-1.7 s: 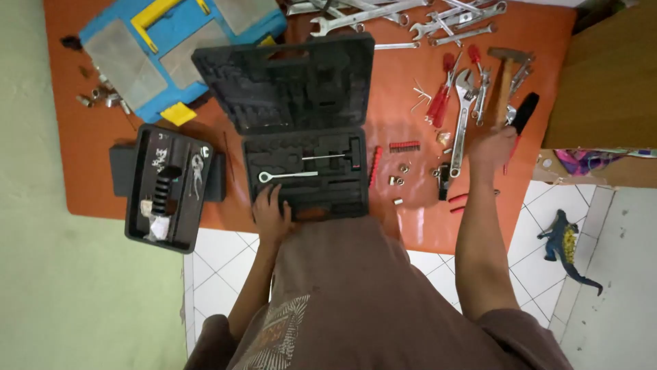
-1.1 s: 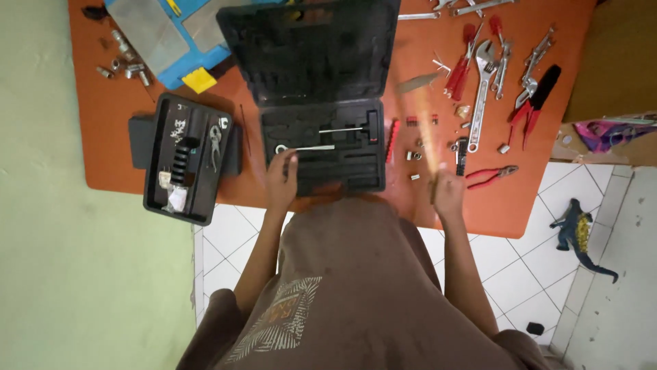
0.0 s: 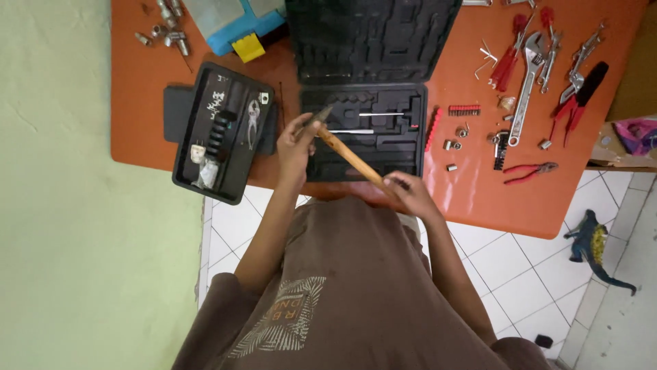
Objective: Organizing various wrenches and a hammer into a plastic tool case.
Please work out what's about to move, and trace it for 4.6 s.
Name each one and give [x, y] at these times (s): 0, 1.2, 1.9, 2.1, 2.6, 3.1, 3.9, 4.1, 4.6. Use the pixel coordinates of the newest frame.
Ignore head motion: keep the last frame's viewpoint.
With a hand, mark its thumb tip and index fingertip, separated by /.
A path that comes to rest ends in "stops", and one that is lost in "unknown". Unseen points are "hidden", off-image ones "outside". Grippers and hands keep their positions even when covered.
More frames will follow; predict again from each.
wooden-handled hammer: [351, 155] [435, 48] [390, 56] [386, 53] [372, 46] [389, 88] [360, 158] stops
left hand: [317, 123]/[309, 115] [324, 156]/[318, 129] [321, 156]/[317, 128] [320, 157]/[317, 129] [319, 157]/[318, 129] [312, 140]/[313, 126] [313, 162]/[310, 141] stops
right hand: [386, 182]/[382, 177] [428, 81]/[419, 87] [392, 87]/[392, 88] [387, 87]/[382, 89] [367, 80]/[362, 84] [395, 107]/[395, 113] [367, 164]/[364, 153] [369, 167]/[364, 154] [368, 164]/[368, 160]

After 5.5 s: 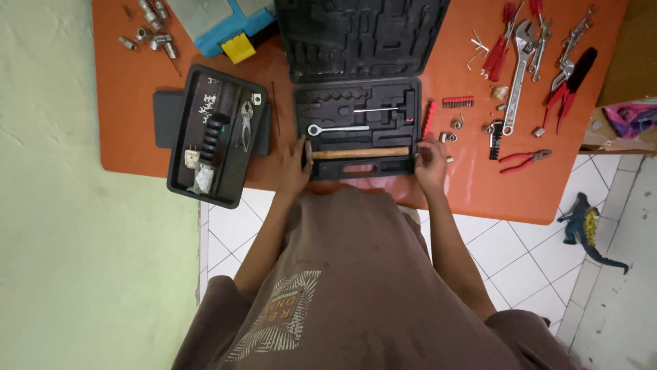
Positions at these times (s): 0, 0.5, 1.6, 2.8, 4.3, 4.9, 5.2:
black molded plastic tool case: [356, 81] [358, 79] [377, 81] [383, 79] stops
silver L-shaped hex key: hidden hidden hidden hidden hidden [496, 120] [505, 86]
left hand: [310, 162]/[303, 134] [301, 142]/[295, 128] [321, 86]/[313, 71] [374, 156]/[366, 132] stops
right hand: [417, 153]/[418, 144] [416, 149]/[424, 146] [431, 88]/[443, 61] [447, 168]/[450, 156] [496, 147]/[494, 150] [505, 121]/[507, 120] [509, 84]/[508, 83]

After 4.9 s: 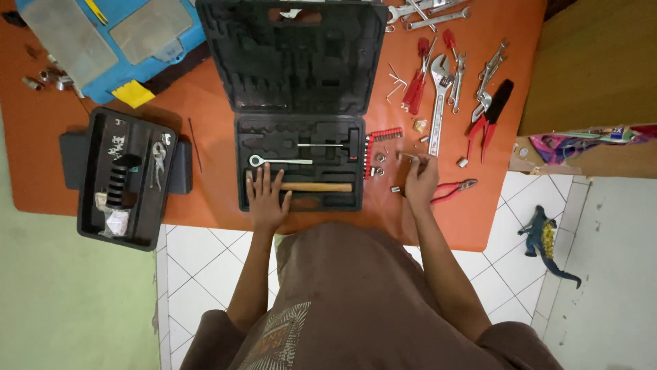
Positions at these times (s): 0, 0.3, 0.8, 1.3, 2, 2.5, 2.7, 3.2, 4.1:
silver L-shaped hex key: [410, 156] [414, 124] [352, 151] [342, 176] [305, 194] [220, 105] [202, 35] [220, 31] [243, 41]
left hand: [291, 191]/[283, 169] [292, 192]/[283, 170] [291, 191]/[282, 170] [290, 193]/[282, 171] [307, 196]/[304, 190] [214, 96]/[213, 84] [200, 37]/[199, 26] [217, 27]/[218, 22] [240, 40]/[239, 39]
right hand: [418, 158]/[420, 156] [416, 123]/[416, 122] [367, 135]/[365, 147] [343, 183]/[339, 171] [307, 210]/[308, 197] [335, 183]/[334, 180] [340, 188]/[339, 182] [335, 190]/[335, 186] [335, 189]/[333, 186]

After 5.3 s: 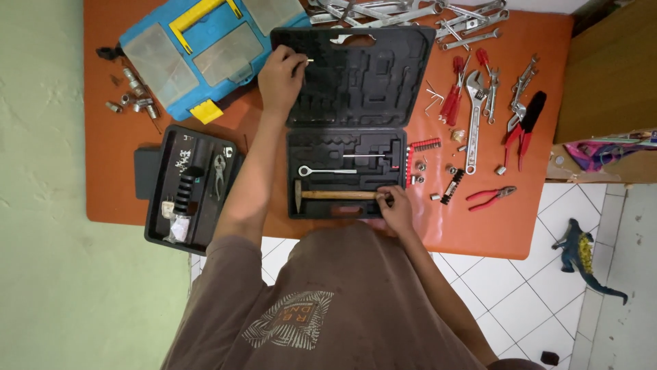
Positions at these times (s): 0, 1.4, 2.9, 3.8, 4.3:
silver L-shaped hex key: [307, 62] hidden [292, 81] [292, 77] [293, 100]
left hand: [305, 59]/[305, 57] [302, 65]/[307, 62] [288, 81]/[292, 77] [291, 91]/[290, 72] [298, 104]/[294, 100]

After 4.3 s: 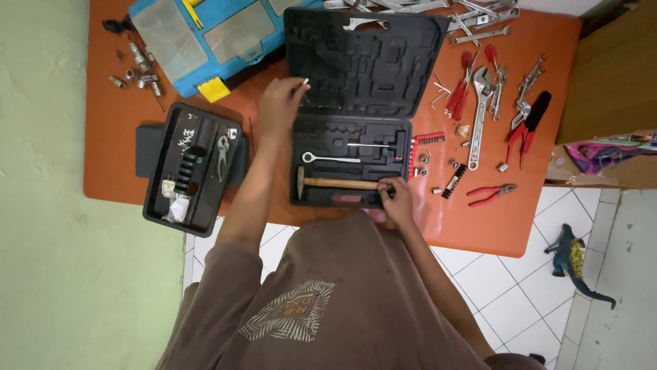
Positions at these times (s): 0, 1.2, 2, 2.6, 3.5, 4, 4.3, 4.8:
silver L-shaped hex key: [304, 83] [421, 197] stops
small silver combination wrench: hidden hidden hidden [498, 88] [434, 132] [391, 161] [352, 169] [305, 127]
small silver combination wrench: hidden hidden hidden hidden hidden [395, 170] [368, 179] [388, 179]
left hand: [309, 87]/[305, 83] [321, 183]/[316, 166] [319, 186]/[317, 165] [320, 185]/[319, 163] [321, 185]/[320, 163] [351, 174]/[353, 169] [356, 163]/[361, 169] [306, 124]/[304, 117]
right hand: [379, 187]/[380, 181] [416, 196]/[425, 193] [436, 185]/[438, 185] [491, 108]/[507, 102] [499, 114]/[505, 118] [401, 184]/[392, 188] [370, 184]/[362, 193] [392, 182]/[380, 185]

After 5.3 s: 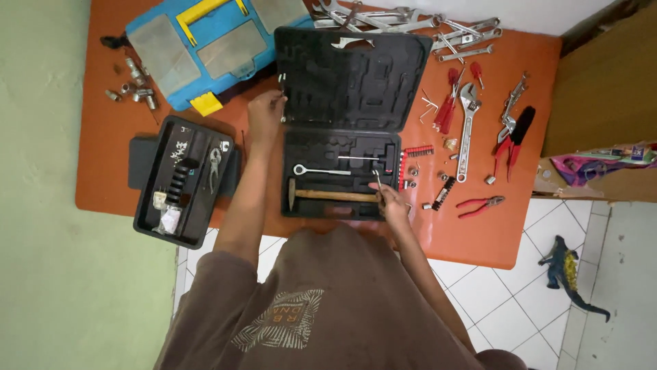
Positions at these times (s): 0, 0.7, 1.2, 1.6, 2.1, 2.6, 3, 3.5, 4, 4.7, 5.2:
small silver combination wrench: [380, 186] [381, 183] [381, 183] [382, 183] [380, 185] [382, 185] [384, 190] [353, 187] [337, 178] [334, 179] [327, 168]
left hand: [289, 96]/[284, 93] [290, 101]/[289, 96] [290, 103]/[286, 96] [289, 102]/[288, 98] [287, 103]/[288, 100] [289, 101]/[284, 101] [292, 112]/[276, 102] [344, 177]/[346, 171] [331, 168]/[331, 164] [336, 178]/[337, 180] [332, 164]/[331, 169]
right hand: [383, 186]/[372, 189] [386, 185]/[374, 182] [387, 185]/[374, 183] [387, 184]/[375, 184] [385, 186]/[373, 186] [386, 189]/[374, 187] [386, 192]/[378, 185] [355, 188]/[355, 181] [349, 198]/[346, 187] [414, 166]/[408, 163] [503, 104]/[512, 101]

